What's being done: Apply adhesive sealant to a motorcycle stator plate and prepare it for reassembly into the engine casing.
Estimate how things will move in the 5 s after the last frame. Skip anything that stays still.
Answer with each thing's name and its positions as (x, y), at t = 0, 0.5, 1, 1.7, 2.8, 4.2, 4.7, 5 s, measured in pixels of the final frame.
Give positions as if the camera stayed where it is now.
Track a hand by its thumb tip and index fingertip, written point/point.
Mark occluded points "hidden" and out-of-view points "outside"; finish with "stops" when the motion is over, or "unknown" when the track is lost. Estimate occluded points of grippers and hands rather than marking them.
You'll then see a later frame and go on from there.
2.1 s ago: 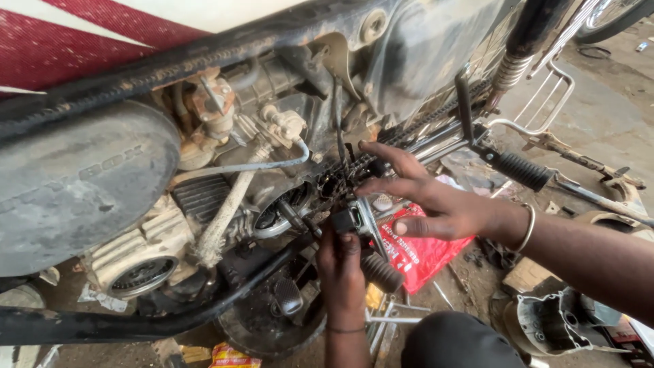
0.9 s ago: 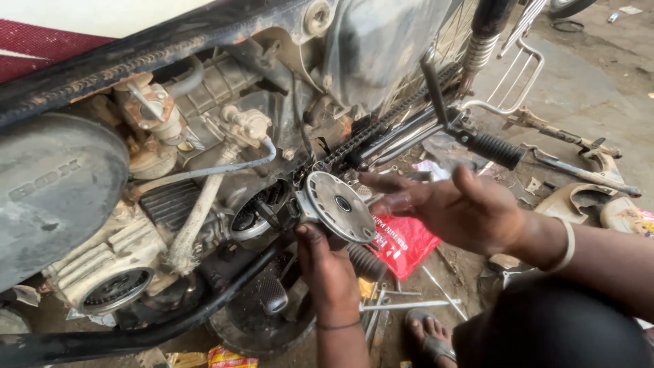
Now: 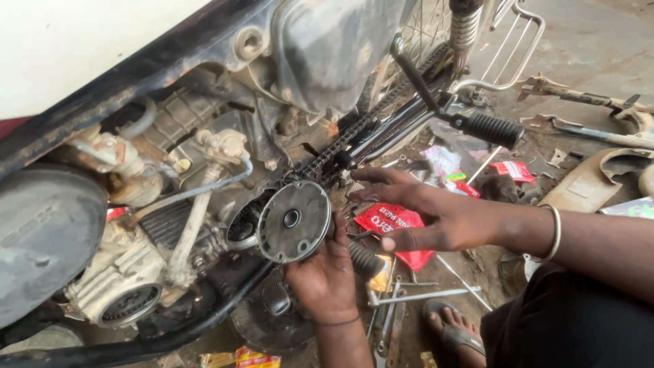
round metal stator plate: (293, 221) (328, 222) (334, 213) (320, 205) (297, 228) (304, 227) (311, 218) (313, 214)
left hand: (283, 239)/(295, 209) (322, 244)/(317, 220) (317, 247)/(299, 223) (344, 219)/(306, 213) (273, 234)/(293, 209) (265, 240)/(291, 207) (251, 254)/(279, 211) (255, 250)/(283, 213)
right hand: (389, 251)/(355, 198) (398, 216)/(366, 166) (425, 212)/(392, 153) (425, 218)/(397, 146) (366, 203)/(319, 179) (367, 215)/(310, 186) (349, 247)/(303, 203) (319, 258)/(297, 213)

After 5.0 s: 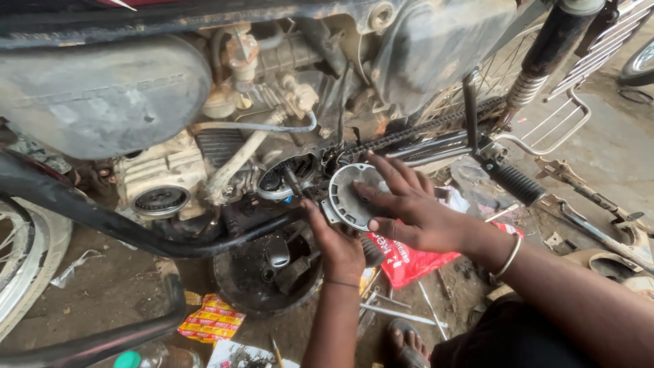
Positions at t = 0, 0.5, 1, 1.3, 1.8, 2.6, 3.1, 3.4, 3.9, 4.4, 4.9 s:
left hand: (302, 206)/(329, 187) (302, 204)/(320, 192) (297, 205)/(328, 186) (296, 205)/(322, 184) (299, 202)/(319, 188) (303, 197)/(322, 187) (296, 199)/(316, 187) (296, 199)/(314, 185) (297, 198)/(315, 185) (302, 200)/(328, 184) (312, 205)/(324, 197)
right hand: (374, 227)/(359, 185) (391, 230)/(375, 198) (362, 257)/(349, 176) (358, 273)/(359, 176) (407, 211)/(369, 175) (418, 212)/(371, 177) (421, 238)/(356, 209) (399, 216)/(348, 184) (417, 233)/(363, 213) (424, 209)/(387, 201) (450, 202)/(422, 187)

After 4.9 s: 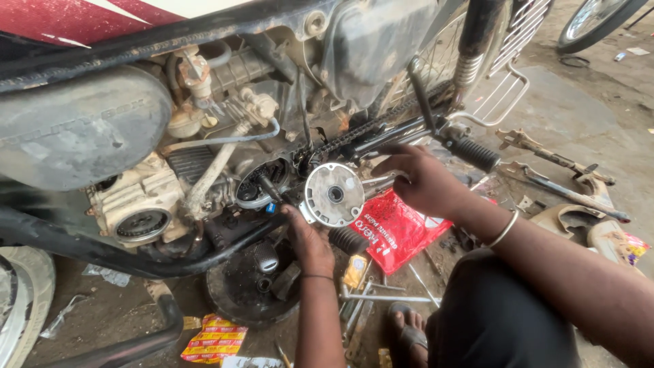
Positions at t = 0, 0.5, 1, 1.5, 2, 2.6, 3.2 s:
round metal stator plate: (334, 194) (334, 190) (330, 188) (341, 175) (336, 178) (292, 187) (292, 187)
left hand: (283, 209)/(297, 201) (290, 199)/(311, 206) (289, 195)/(302, 201) (321, 196)/(324, 200) (313, 200)/(319, 203) (312, 276)/(289, 235) outside
right hand: (402, 184)/(376, 175) (409, 182)/(389, 169) (412, 182)/(394, 169) (404, 181)/(386, 168) (410, 183)/(394, 169) (376, 161)/(356, 156) outside

